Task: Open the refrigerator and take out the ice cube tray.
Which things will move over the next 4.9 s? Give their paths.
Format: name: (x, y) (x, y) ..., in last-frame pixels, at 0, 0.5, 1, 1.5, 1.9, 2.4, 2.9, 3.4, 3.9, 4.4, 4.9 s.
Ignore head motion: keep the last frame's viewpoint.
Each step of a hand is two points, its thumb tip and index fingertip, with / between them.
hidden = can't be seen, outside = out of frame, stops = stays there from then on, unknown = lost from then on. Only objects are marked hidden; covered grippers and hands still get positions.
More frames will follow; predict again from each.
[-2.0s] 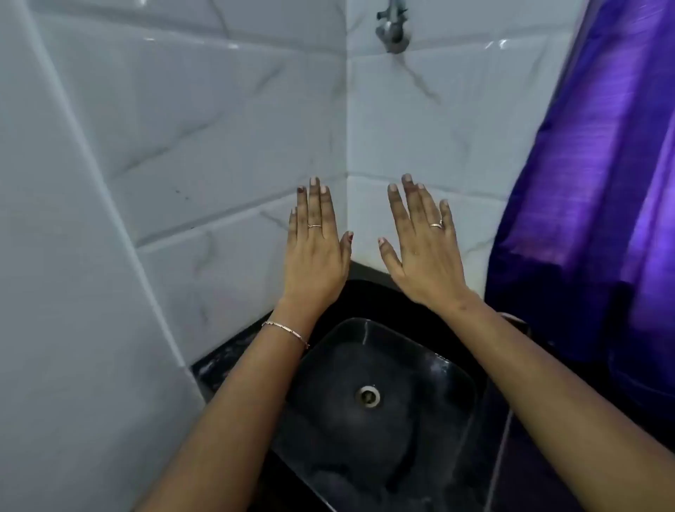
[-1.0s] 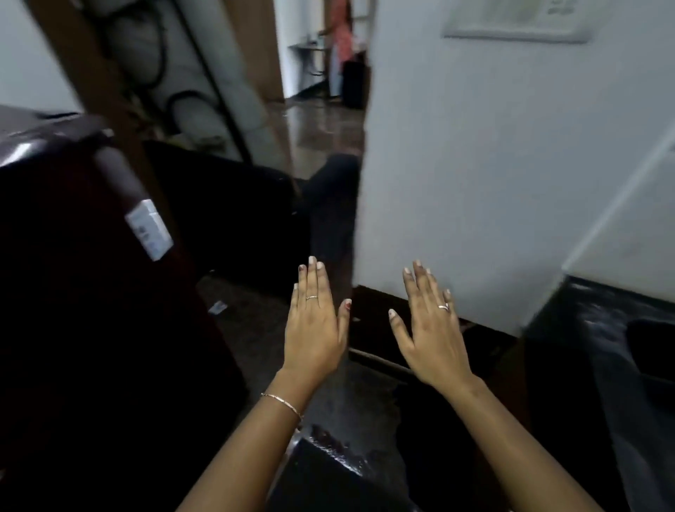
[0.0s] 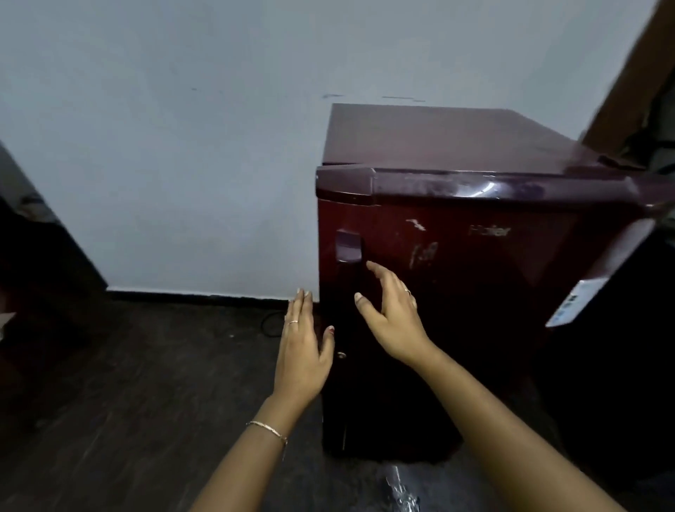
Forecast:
maroon refrigerator door: (448, 301) (441, 301) (446, 304) (449, 330) (481, 401) (580, 461) (622, 474) (647, 468) (626, 403) stops
left hand: (331, 326)/(308, 290) (317, 318)/(297, 287) (316, 303)/(303, 276) (331, 352)/(324, 316) outside/(430, 465) outside outside outside (539, 428)/(522, 351) (407, 247)/(385, 221) (393, 212)/(371, 198)
right hand: (355, 294)/(367, 261) (337, 275)/(336, 267) (330, 280)/(338, 264) (361, 373)/(367, 349) outside outside outside outside (623, 491)/(645, 425) (477, 257)/(482, 240) (455, 217)/(463, 206)

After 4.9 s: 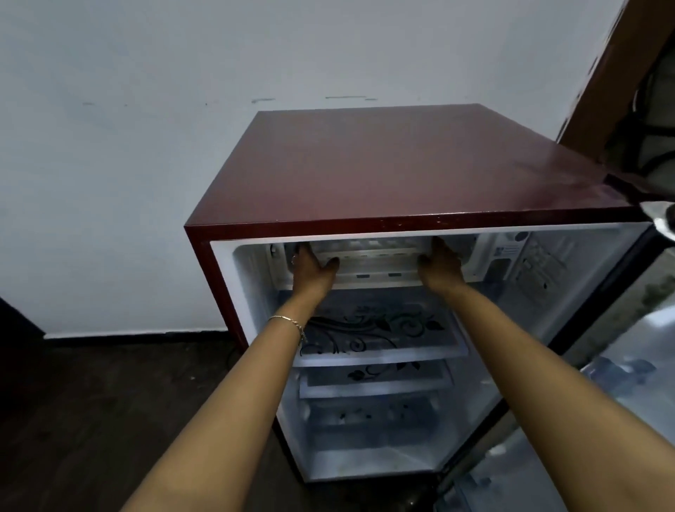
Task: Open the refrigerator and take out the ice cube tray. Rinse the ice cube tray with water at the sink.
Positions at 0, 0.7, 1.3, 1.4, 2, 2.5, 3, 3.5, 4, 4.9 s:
white ice cube tray: (369, 249) (374, 252) (412, 328) (427, 372) outside hidden hidden hidden hidden hidden
left hand: (337, 258)/(310, 239) (336, 254)/(315, 239) (338, 331)/(326, 314) (342, 375)/(336, 354) outside outside unknown
right hand: (421, 256)/(431, 237) (432, 243)/(426, 243) (499, 355)/(494, 336) (531, 407)/(531, 386) outside unknown

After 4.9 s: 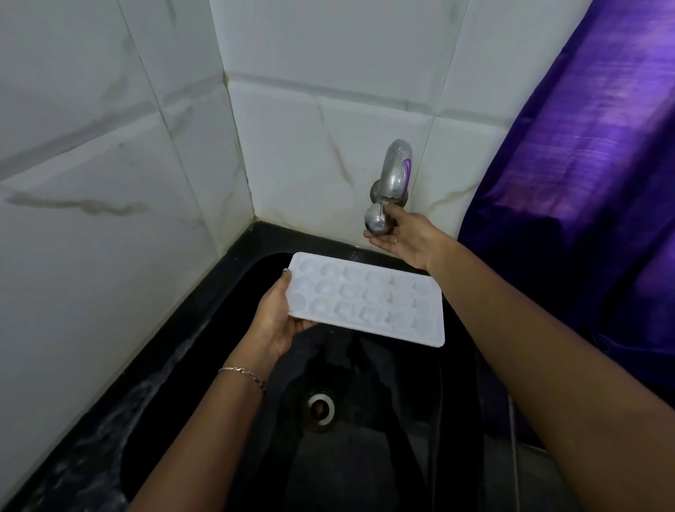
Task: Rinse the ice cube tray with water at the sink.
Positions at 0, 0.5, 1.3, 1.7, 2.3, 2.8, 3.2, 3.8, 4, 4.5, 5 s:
white ice cube tray: (365, 299) (385, 300) (390, 298) (389, 297) (389, 291) (388, 291) (414, 310) (368, 298) (360, 299) (393, 303) (370, 291)
left hand: (289, 271)/(312, 276) (311, 268)/(333, 275) (316, 268)/(338, 276) (316, 267)/(337, 274) (318, 262)/(339, 269) (318, 264)/(340, 271) (335, 284)/(360, 292) (290, 279)/(313, 282) (281, 284)/(302, 283) (307, 286)/(334, 282) (290, 275)/(314, 275)
right hand: (382, 205)/(375, 216) (375, 205)/(377, 217) (374, 202)/(377, 218) (373, 201)/(377, 218) (371, 202)/(378, 217) (384, 205)/(378, 228) (359, 304)/(380, 268) (369, 341)/(372, 295) (379, 324)/(412, 281) (315, 310)/(311, 265) (356, 293)/(376, 248)

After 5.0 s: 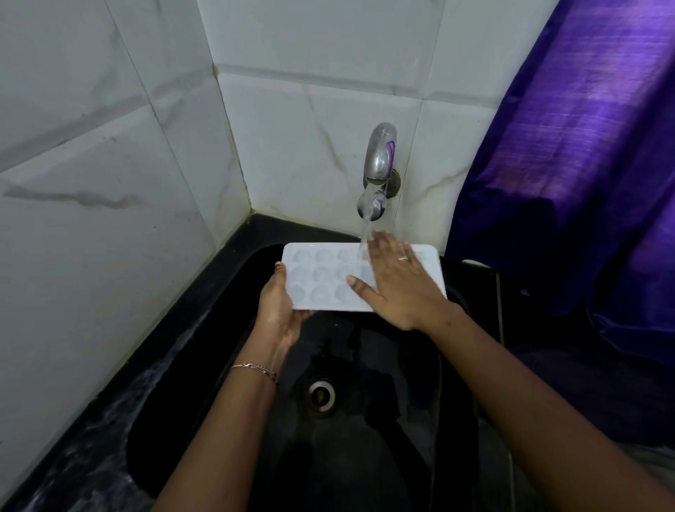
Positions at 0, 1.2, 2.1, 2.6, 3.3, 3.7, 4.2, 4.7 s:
white ice cube tray: (364, 277) (350, 318) (337, 308) (339, 296) (345, 291) (356, 301) (350, 296) (328, 329)
left hand: (284, 262)/(309, 262) (268, 286)/(294, 309) (399, 298)/(385, 263) (373, 257)/(351, 235) (273, 271)/(291, 289) (274, 290)/(295, 299) (266, 280)/(287, 285) (263, 332)/(274, 337)
right hand: (348, 277)/(369, 233) (392, 285)/(388, 289) (412, 273)/(388, 284) (407, 257)/(384, 271) (408, 242)/(405, 232) (329, 285)/(360, 248) (320, 310)/(316, 268) (378, 332)/(385, 282)

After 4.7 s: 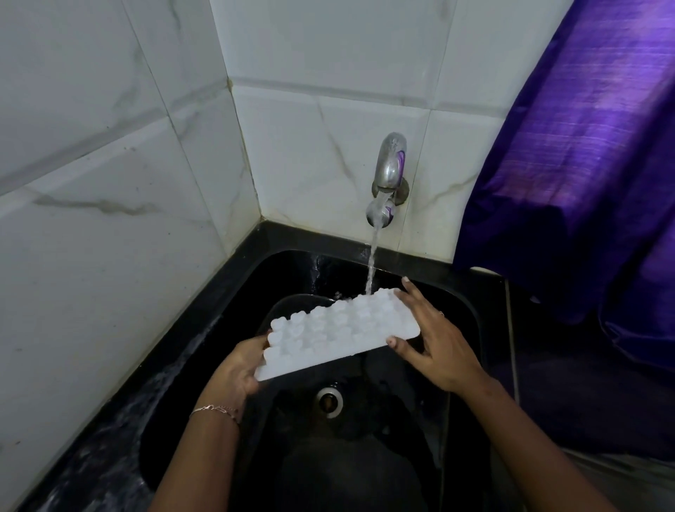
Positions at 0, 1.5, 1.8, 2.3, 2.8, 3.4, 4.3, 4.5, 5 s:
white ice cube tray: (337, 335) (314, 346) (313, 347) (315, 380) (313, 333) (317, 320) (322, 323) stops
left hand: (273, 337)/(283, 343) (235, 338)/(258, 312) (223, 327)/(269, 323) (235, 343)/(266, 357) (238, 305)/(260, 321) (243, 293)/(263, 309) (249, 293)/(270, 307) stops
right hand: (388, 339)/(394, 288) (396, 344)/(378, 321) (384, 352)/(382, 330) (377, 338)/(374, 362) (392, 226)/(392, 241) (375, 197)/(377, 216) (374, 202)/(380, 216) (372, 207)/(378, 215) (377, 195)/(376, 215)

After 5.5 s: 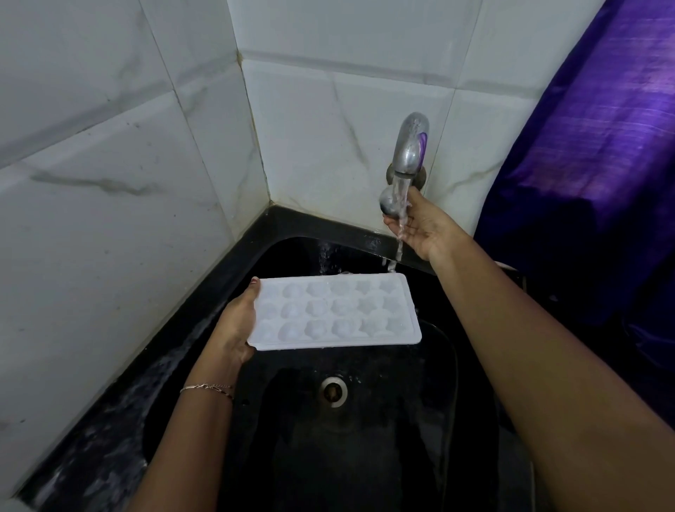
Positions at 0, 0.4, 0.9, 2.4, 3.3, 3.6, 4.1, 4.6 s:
white ice cube tray: (335, 310) (336, 309) (341, 308) (356, 298) (365, 297) (368, 297) (380, 296) (401, 299)
left hand: (260, 277)/(280, 293) (261, 276)/(280, 292) (267, 275)/(287, 292) (283, 263)/(302, 280) (291, 262)/(309, 278) (294, 261)/(313, 277) (306, 258)/(326, 275) (328, 256)/(346, 274)
right hand: (395, 183)/(388, 202) (395, 185)/(388, 203) (395, 186)/(388, 203) (391, 186)/(391, 205) (389, 184)/(390, 205) (389, 184)/(388, 206) (450, 237)/(439, 247) (474, 267)/(448, 279)

